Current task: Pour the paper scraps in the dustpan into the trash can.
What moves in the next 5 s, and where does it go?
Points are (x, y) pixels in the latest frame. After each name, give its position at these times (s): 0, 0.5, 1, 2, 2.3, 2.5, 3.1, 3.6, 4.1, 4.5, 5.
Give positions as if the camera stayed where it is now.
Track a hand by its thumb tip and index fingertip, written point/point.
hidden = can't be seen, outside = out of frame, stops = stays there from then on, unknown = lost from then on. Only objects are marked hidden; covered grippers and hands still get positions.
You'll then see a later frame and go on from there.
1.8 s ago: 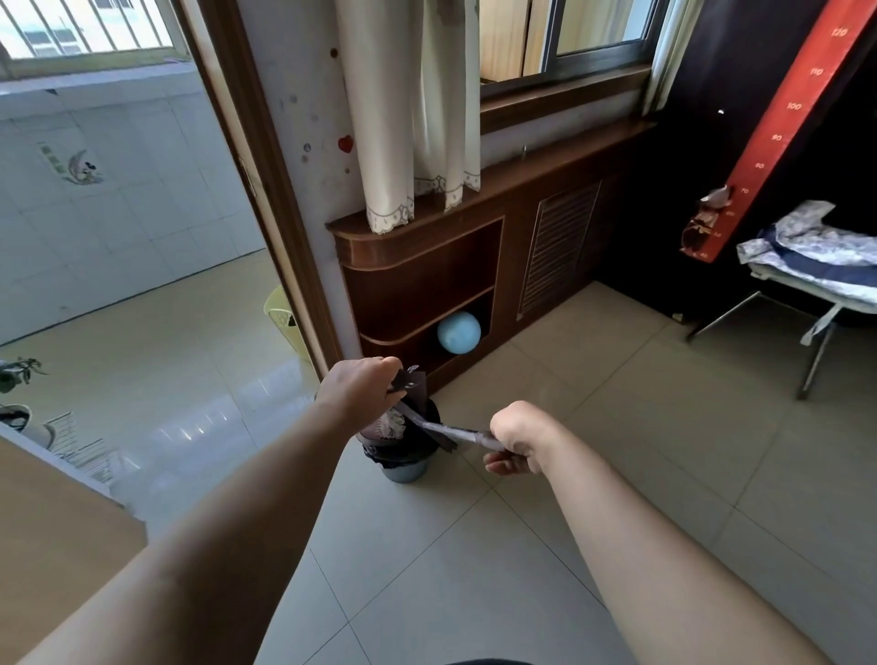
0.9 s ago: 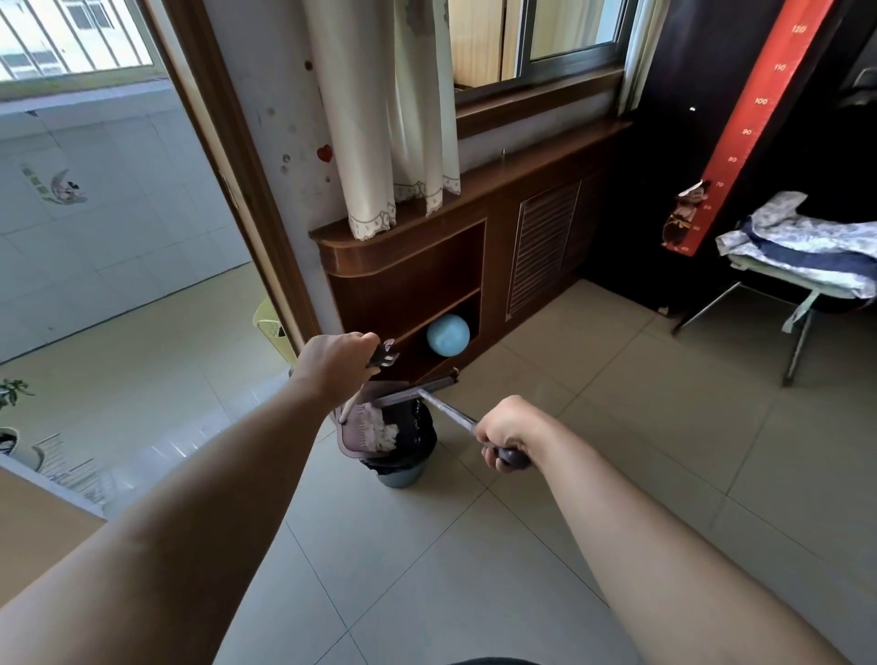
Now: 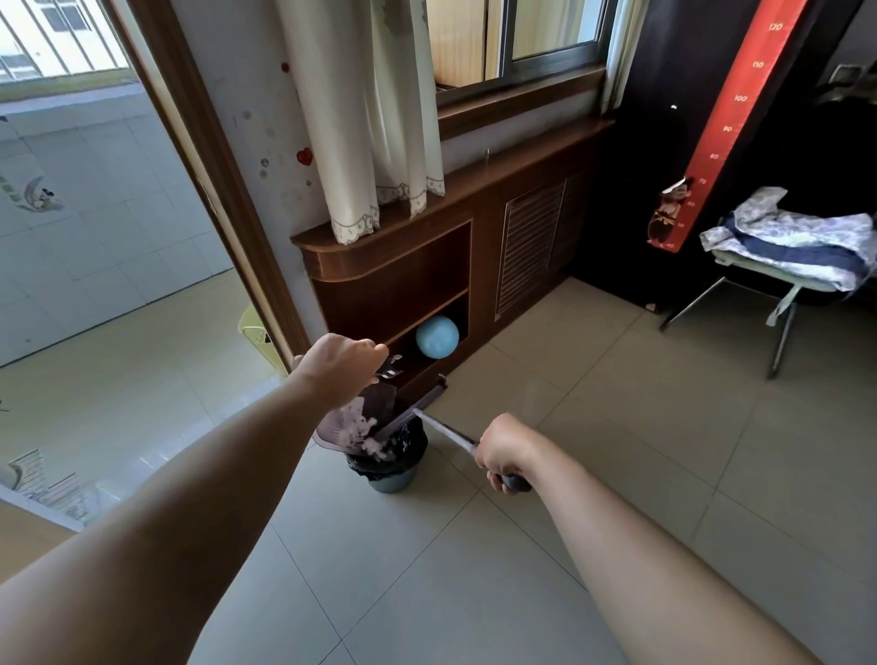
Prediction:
long-handled translucent purple dustpan: (354, 420) (355, 410) (361, 414) (334, 418) (332, 414) stops
broom with metal shaft and dark grip: (445, 432) (428, 424) (445, 412) (452, 440) (434, 421) (412, 414) (417, 415) (429, 409) (443, 412) (424, 414) (459, 424)
left hand: (376, 362)/(374, 349) (367, 357)/(371, 349) (374, 359)/(377, 348) (343, 342)/(352, 339) (351, 342)/(356, 336) (355, 343)/(354, 330) (348, 343)/(353, 334) (351, 342)/(352, 336) (352, 339)/(352, 331) (346, 339)/(353, 331) (347, 330)/(351, 325)
right hand: (489, 460)/(483, 465) (473, 453)/(463, 459) (497, 441)/(485, 441) (494, 473)/(490, 481) (488, 446)/(483, 447) (466, 446)/(459, 445) (479, 442)/(471, 436) (485, 434)/(480, 436) (494, 435)/(491, 445) (482, 440)/(479, 448) (513, 461)/(503, 463)

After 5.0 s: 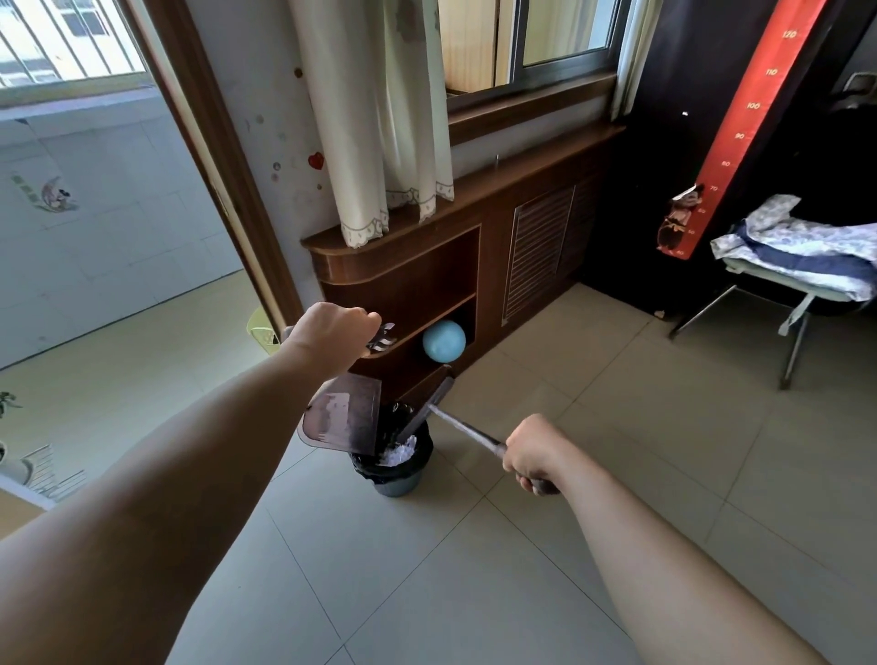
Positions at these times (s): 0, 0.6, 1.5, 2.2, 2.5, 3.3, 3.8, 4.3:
long-handled translucent purple dustpan: (341, 413) (349, 422) (381, 414) (410, 412) (420, 406) (443, 385) (445, 381) (421, 396)
broom with metal shaft and dark grip: (466, 429) (483, 417) (518, 400) (546, 408) (560, 403) (568, 391) (582, 366) (546, 375)
left hand: (356, 333)/(360, 328) (368, 331)/(365, 327) (408, 310)/(394, 288) (427, 295)/(411, 280) (436, 292)/(423, 275) (451, 303)/(434, 287) (453, 301)/(437, 284) (427, 274)/(411, 263)
right hand: (520, 468)/(510, 469) (529, 446)/(517, 446) (553, 411)/(550, 411) (585, 412)/(585, 418) (595, 406)/(594, 412) (608, 395)/(605, 400) (621, 375)/(615, 374) (591, 375)/(587, 382)

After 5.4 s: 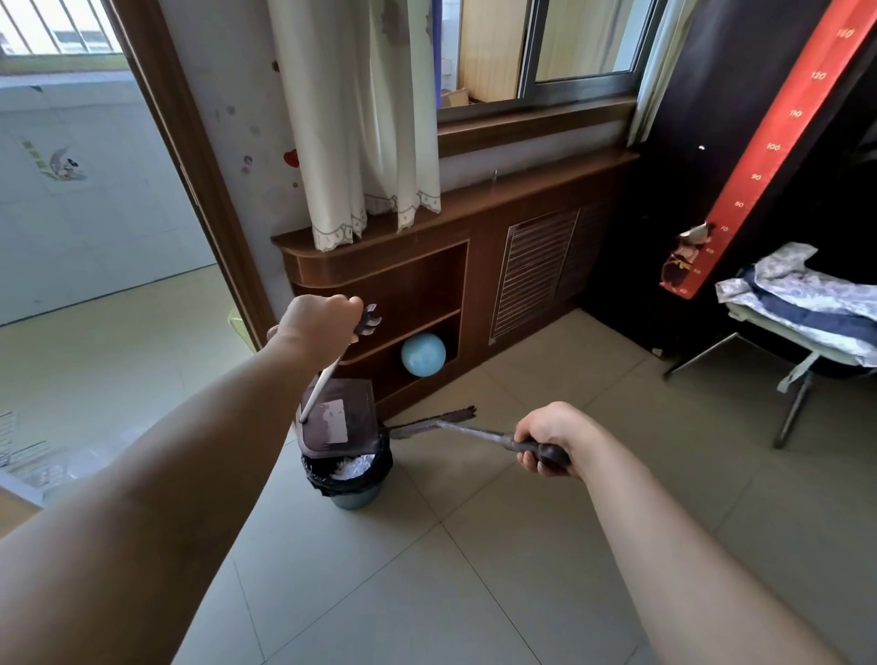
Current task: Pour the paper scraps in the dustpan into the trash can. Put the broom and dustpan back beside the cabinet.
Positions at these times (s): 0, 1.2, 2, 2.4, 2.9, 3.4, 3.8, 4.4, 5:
long-handled translucent purple dustpan: (336, 415) (352, 382) (408, 335) (400, 321) (409, 321) (415, 311) (414, 300) (411, 300) (405, 294)
broom with metal shaft and dark grip: (477, 432) (488, 409) (487, 344) (463, 317) (460, 296) (447, 281) (445, 292) (420, 258) (397, 247)
left hand: (351, 326)/(342, 312) (390, 271)/(382, 253) (440, 249)/(435, 234) (434, 253)/(432, 242) (431, 261)/(432, 253) (414, 263)/(419, 260) (402, 257)/(407, 264) (394, 267)/(399, 263) (390, 260)/(394, 257)
right hand: (527, 444)/(519, 450) (527, 402)/(524, 410) (504, 326)/(503, 318) (483, 306)/(480, 297) (474, 281)/(473, 275) (451, 259)/(450, 252) (442, 262)/(440, 254) (418, 253)/(416, 254) (399, 252)/(395, 247)

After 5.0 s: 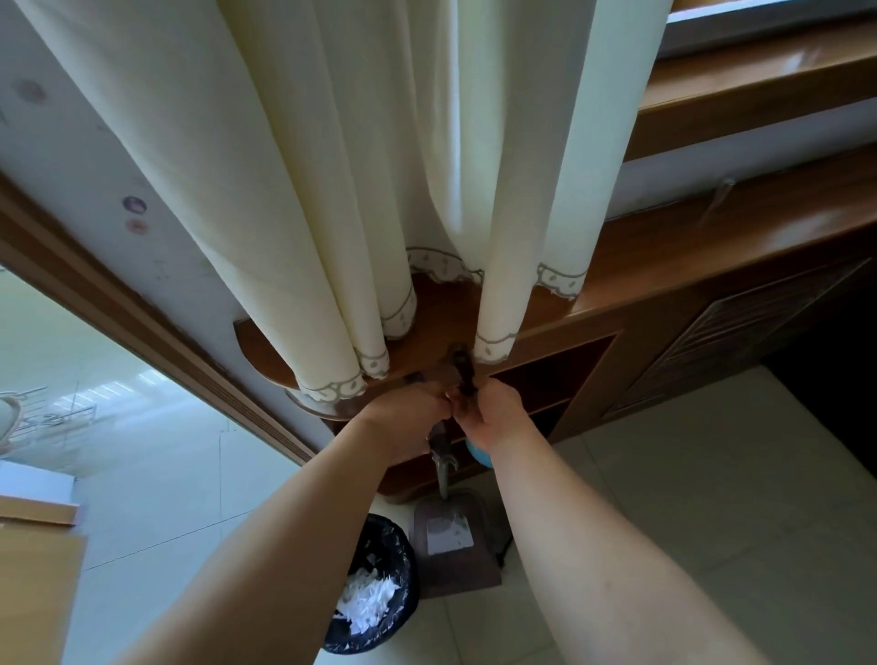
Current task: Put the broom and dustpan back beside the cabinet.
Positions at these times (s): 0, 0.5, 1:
long-handled translucent purple dustpan: (451, 532) (442, 531) (432, 545)
broom with metal shaft and dark grip: (465, 377) (480, 467) (479, 481)
left hand: (439, 427)/(452, 407) (430, 414)/(428, 378) (415, 420)/(419, 378)
right hand: (467, 385)/(459, 379) (454, 394)/(440, 396) (462, 399)/(452, 396)

